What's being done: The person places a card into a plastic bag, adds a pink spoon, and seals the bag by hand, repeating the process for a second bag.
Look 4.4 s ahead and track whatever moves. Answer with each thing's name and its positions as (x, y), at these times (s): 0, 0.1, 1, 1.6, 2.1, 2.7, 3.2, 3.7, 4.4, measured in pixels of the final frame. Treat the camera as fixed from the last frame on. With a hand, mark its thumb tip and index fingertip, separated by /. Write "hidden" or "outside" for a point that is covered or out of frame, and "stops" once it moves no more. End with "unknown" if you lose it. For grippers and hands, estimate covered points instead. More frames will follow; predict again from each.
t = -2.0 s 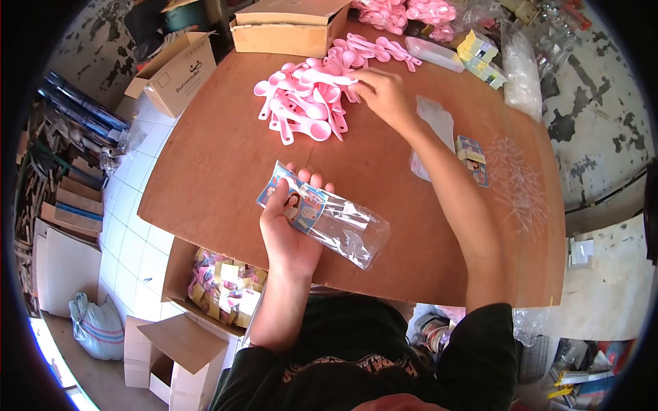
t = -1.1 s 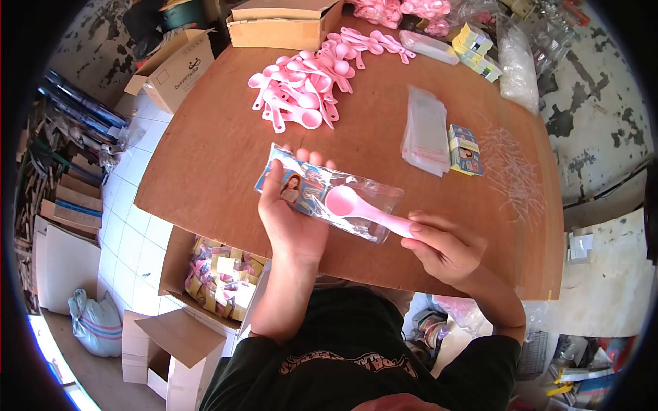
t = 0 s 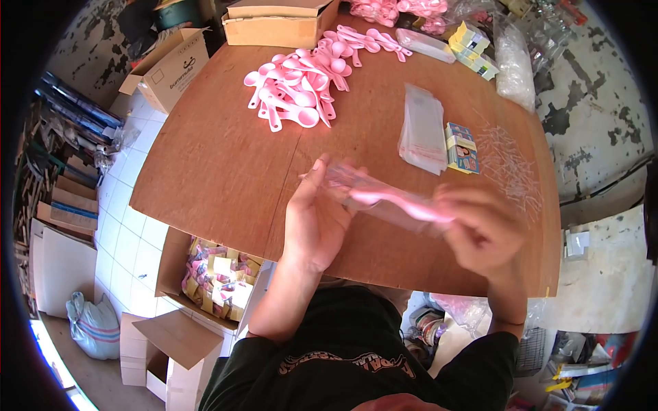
clear plastic bag: (386, 200) (444, 172) (428, 239) (450, 246) (427, 216) (431, 196) (414, 222) (413, 236) (406, 238)
blue picture card with yellow back: (339, 182) (398, 172) (408, 267) (427, 274) (408, 245) (416, 222) (410, 238) (407, 253) (400, 254)
pink plastic spoon: (399, 201) (466, 171) (429, 249) (453, 259) (422, 230) (434, 208) (427, 210) (426, 214) (419, 216)
left hand: (313, 162)/(336, 155) (303, 165)/(308, 151) (417, 215)/(426, 201) (429, 235)/(446, 215) (396, 205)/(404, 180) (408, 191)/(412, 168) (407, 201)/(409, 188) (394, 203)/(399, 195) (392, 221)/(394, 211)
right hand: (444, 218)/(444, 207) (488, 178)/(488, 162) (448, 205)/(452, 197) (471, 215)/(472, 215) (519, 170)/(517, 166) (467, 197)/(467, 174) (433, 204)/(425, 196) (441, 213)/(433, 203) (430, 226)/(428, 215)

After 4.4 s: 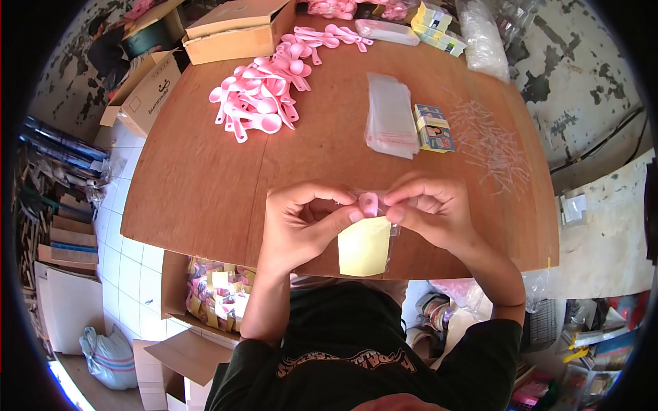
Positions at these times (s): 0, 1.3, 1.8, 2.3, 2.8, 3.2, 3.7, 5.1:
clear plastic bag: hidden (389, 110) (391, 114) (347, 174) (338, 185) (327, 178) (307, 175) (301, 180)
blue picture card with yellow back: hidden hidden hidden (440, 130) (436, 133) (414, 164) (379, 168) (352, 177)
left hand: (351, 213)/(351, 202) (343, 317)/(355, 309) (383, 274)/(392, 261) (360, 197)/(370, 185) (342, 187)/(338, 164) (327, 172)/(318, 152) (304, 167)/(301, 150) (305, 173)/(288, 153)
right hand: (393, 213)/(388, 201) (395, 152)/(399, 130) (400, 129)/(401, 129) (382, 229)/(382, 221) (449, 151)/(447, 140) (440, 165)/(435, 154) (412, 187)/(409, 175) (379, 206)/(378, 197)

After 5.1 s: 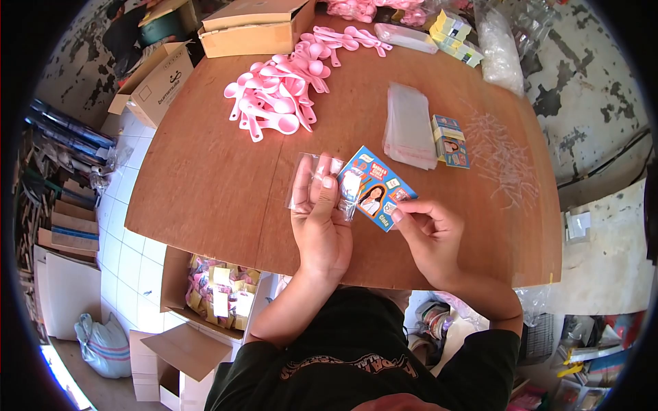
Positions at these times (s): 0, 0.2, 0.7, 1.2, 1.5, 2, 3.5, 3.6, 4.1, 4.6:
clear plastic bag: (322, 187) (325, 185) (330, 187) (352, 196) (356, 198) (360, 209) (356, 220) (356, 220) (347, 220) (326, 209)
blue picture card with yellow back: (375, 188) (374, 200) (382, 186) (360, 197) (358, 195) (355, 207) (348, 215) (349, 216) (340, 217) (295, 200)
left hand: (326, 180)/(308, 157) (332, 181)/(314, 156) (330, 181)/(310, 157) (366, 196)/(358, 171) (365, 194)/(371, 177) (348, 192)/(360, 173) (345, 205)/(342, 174) (348, 207)/(350, 175) (340, 208)/(343, 176) (294, 192)/(297, 163)
right hand: (398, 218)/(398, 209) (395, 224)/(394, 215) (402, 215)/(404, 205) (388, 221)/(388, 211) (396, 215)/(402, 196) (394, 223)/(396, 204) (382, 236)/(376, 223) (381, 235)/(375, 222) (378, 232)/(373, 221) (391, 225)/(384, 218)

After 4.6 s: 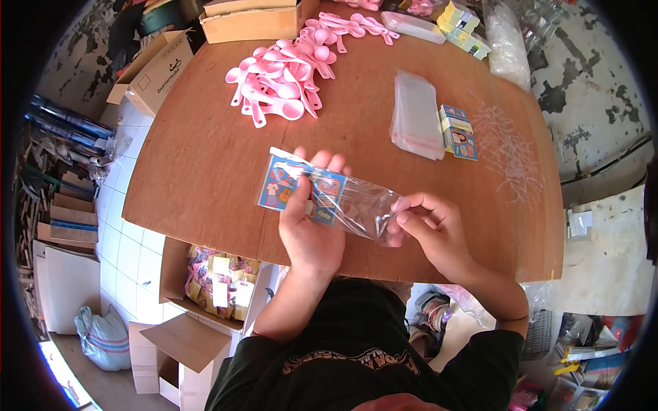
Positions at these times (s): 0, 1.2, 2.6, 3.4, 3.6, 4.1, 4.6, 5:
clear plastic bag: (334, 198) (315, 198) (468, 156) (430, 235) (431, 242) (449, 238) (434, 215) (425, 195)
blue picture card with yellow back: (302, 189) (283, 184) (447, 159) (421, 253) (427, 252) (430, 263) (418, 236) (413, 211)
pink plastic spoon: hidden (365, 105) (485, 154) (456, 205) (448, 218) (424, 251) (411, 219) (403, 199)
left hand: (301, 180)/(303, 149) (253, 162)/(276, 151) (349, 181)/(342, 150) (420, 213)/(431, 195) (422, 219)/(431, 199) (419, 236)/(438, 209) (401, 206)/(411, 181) (396, 183)/(400, 163)
right hand: (401, 216)/(394, 209) (403, 112)/(397, 102) (525, 148)/(523, 137) (454, 206)/(453, 192) (454, 209)/(455, 195) (479, 195)/(483, 195) (498, 104)/(497, 100) (503, 107)/(497, 90)

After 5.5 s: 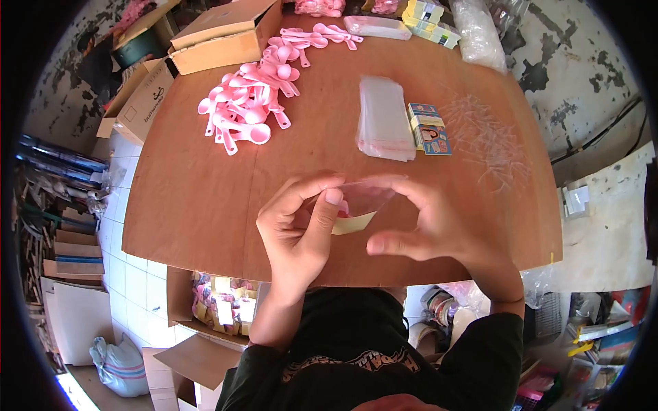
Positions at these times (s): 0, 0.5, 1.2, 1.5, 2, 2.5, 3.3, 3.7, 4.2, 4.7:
clear plastic bag: (360, 203) (370, 210) (365, 217) (365, 228) (363, 238) (360, 240) (236, 313) hidden hidden hidden
blue picture card with yellow back: (353, 223) (374, 233) (364, 242) (363, 247) (360, 252) (358, 252) (236, 315) hidden hidden hidden
clear plastic bag: hidden hidden hidden hidden hidden hidden (386, 115) (384, 117) (381, 120) (371, 123)
left hand: (338, 192)/(342, 179) (369, 215)/(364, 179) (350, 203)/(357, 190) (345, 205)/(354, 190) (329, 210)/(344, 209) (328, 213)/(339, 213) (227, 323)/(232, 305) (331, 346)/(350, 328) (365, 235)/(367, 202) (353, 213)/(363, 189)
right hand: (370, 243)/(360, 193) (385, 214)/(377, 205) (388, 199)/(380, 190) (392, 200)/(383, 193) (395, 211)/(381, 211) (392, 220)/(382, 218) (402, 185)/(400, 157) (385, 163)/(393, 135) (404, 135)/(398, 123) (402, 148)/(403, 144)

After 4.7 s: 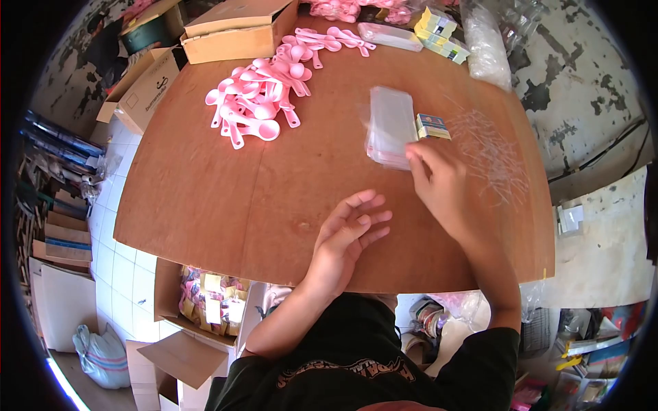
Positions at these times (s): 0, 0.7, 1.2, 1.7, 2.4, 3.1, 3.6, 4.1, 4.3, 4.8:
clear plastic bag: (387, 128) (311, 186) (318, 188) (315, 194) (310, 197) (335, 199) (339, 201) (352, 210) (351, 227) (358, 235)
blue picture card with yellow back: hidden (437, 147) (438, 148) (446, 176) (387, 227) (361, 225) (362, 225) (361, 222) (369, 239) (350, 235)
left hand: (365, 217)/(374, 194) (339, 206)/(341, 180) (336, 202)/(337, 180) (333, 200)/(333, 179) (343, 202)/(338, 181) (367, 219)/(369, 195) (370, 222)/(370, 198) (392, 242)/(393, 216) (340, 221)/(338, 181) (350, 223)/(355, 194)
right hand: (414, 156)/(415, 153) (447, 173)/(445, 153) (460, 156)/(458, 149) (483, 183)/(479, 174) (405, 259)/(410, 248) (395, 253)/(408, 237) (390, 255)/(396, 244) (392, 245)/(405, 228) (395, 249)/(404, 224) (379, 252)/(372, 246)

